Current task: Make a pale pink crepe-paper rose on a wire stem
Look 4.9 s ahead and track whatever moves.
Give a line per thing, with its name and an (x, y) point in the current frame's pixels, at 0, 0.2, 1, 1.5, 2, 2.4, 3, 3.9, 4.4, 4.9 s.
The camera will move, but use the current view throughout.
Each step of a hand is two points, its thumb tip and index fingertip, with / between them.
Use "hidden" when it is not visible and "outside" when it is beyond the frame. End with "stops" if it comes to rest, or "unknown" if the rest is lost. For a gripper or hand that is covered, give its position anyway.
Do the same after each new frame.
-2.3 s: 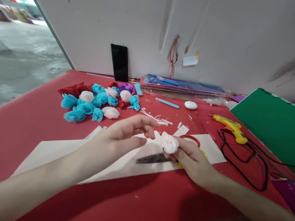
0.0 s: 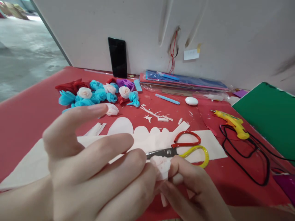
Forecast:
pale pink crepe-paper rose on a wire stem: (161, 167) (162, 167) (157, 168) (163, 156) (161, 164) (153, 171) (149, 194) (147, 190) (144, 184) (144, 181)
right hand: (156, 177)/(167, 197) (157, 176)/(164, 191) (159, 178)/(165, 191) (164, 166)/(167, 179) (163, 169)/(165, 198) (155, 182)/(162, 206) (153, 193)/(168, 219) (161, 180)/(175, 208) (157, 187)/(170, 214) (155, 190)/(168, 213)

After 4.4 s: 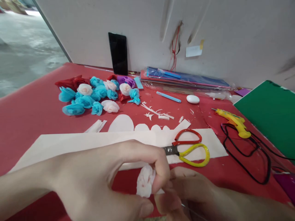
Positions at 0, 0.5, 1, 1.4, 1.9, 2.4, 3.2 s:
pale pink crepe-paper rose on a wire stem: (146, 181) (147, 178) (154, 158) (154, 158) (159, 161) (161, 162) (164, 165)
left hand: (146, 201)/(147, 199) (149, 196)/(147, 211) (150, 172)/(167, 155) (150, 160)/(169, 154) (149, 159)/(168, 151) (150, 153)/(163, 145) (151, 164)/(168, 142)
right hand: (159, 184)/(172, 211) (158, 187)/(171, 210) (165, 162)/(173, 185) (167, 170)/(170, 194) (163, 162)/(161, 173) (165, 159)/(155, 168) (159, 161)/(150, 202)

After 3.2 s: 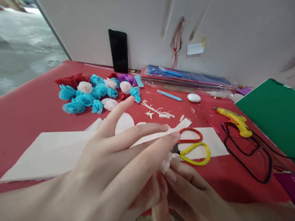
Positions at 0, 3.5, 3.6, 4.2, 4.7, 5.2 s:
pale pink crepe-paper rose on a wire stem: (166, 164) (168, 158) (165, 155) (171, 155) (166, 171) (159, 179)
right hand: (160, 160)/(152, 201) (161, 165)/(165, 193) (161, 163)/(164, 185) (169, 149)/(171, 167) (170, 166)/(177, 186) (165, 172)/(167, 195)

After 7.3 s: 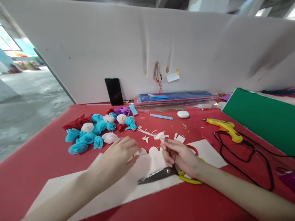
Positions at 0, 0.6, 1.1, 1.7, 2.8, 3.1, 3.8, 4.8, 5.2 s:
pale pink crepe-paper rose on a wire stem: (161, 136) (162, 137) (162, 138) (162, 138) (167, 184) (169, 178) (169, 173) (158, 157) (162, 155)
pale pink crepe-paper petal: hidden (142, 153) (139, 152) (136, 151) (164, 162) (161, 161) (158, 160) (153, 155) (155, 160)
right hand: (162, 140)/(159, 148) (163, 141)/(156, 142) (163, 140)/(165, 151) (163, 142)/(166, 151) (169, 171)/(163, 181) (165, 166)/(166, 181) (161, 165)/(167, 181) (160, 162)/(164, 174) (164, 159)/(167, 176)

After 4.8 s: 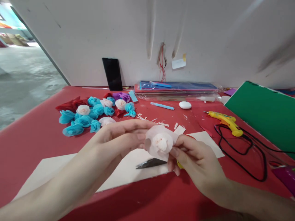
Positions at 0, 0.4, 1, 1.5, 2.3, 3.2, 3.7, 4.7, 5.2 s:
pale pink crepe-paper rose on a wire stem: (162, 143) (169, 141) (165, 147) (165, 147) (166, 148) (164, 155) (164, 156) (169, 145) (169, 149)
pale pink crepe-paper petal: (157, 140) (159, 146) (156, 154) (156, 157) (157, 159) (158, 164) (159, 165) (165, 156) (165, 162)
left hand: (149, 132)/(155, 130) (164, 149)/(171, 148) (166, 151)/(167, 175) (166, 156)/(167, 176) (170, 168)/(169, 175) (172, 165)/(172, 189) (171, 168)/(169, 188) (151, 147)/(154, 158) unknown
right hand: (164, 148)/(168, 160) (172, 145)/(172, 163) (164, 153)/(158, 166) (162, 152)/(161, 170) (165, 154)/(165, 177) (169, 168)/(162, 188) (163, 166)/(154, 172) (170, 156)/(175, 171) (168, 163)/(172, 179)

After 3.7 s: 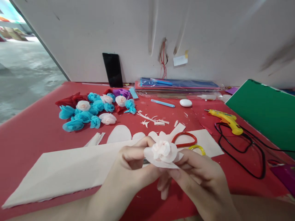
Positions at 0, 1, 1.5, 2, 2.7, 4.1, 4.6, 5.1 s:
pale pink crepe-paper rose on a wire stem: (164, 151) (170, 141) (170, 144) (171, 155) (200, 166) (196, 179) (199, 193) (194, 189)
pale pink crepe-paper petal: (159, 160) (165, 151) (165, 157) (160, 165) (186, 147) (187, 158) (194, 180) (189, 172)
left hand: (171, 163)/(169, 183) (151, 142)/(155, 153) unknown
right hand: (164, 160)/(154, 167) (171, 152)/(175, 166) (168, 158)/(172, 174) (165, 163)/(160, 183) (176, 156)/(170, 154) (176, 156)/(169, 157) (177, 164)/(170, 166) (179, 161)/(171, 164)

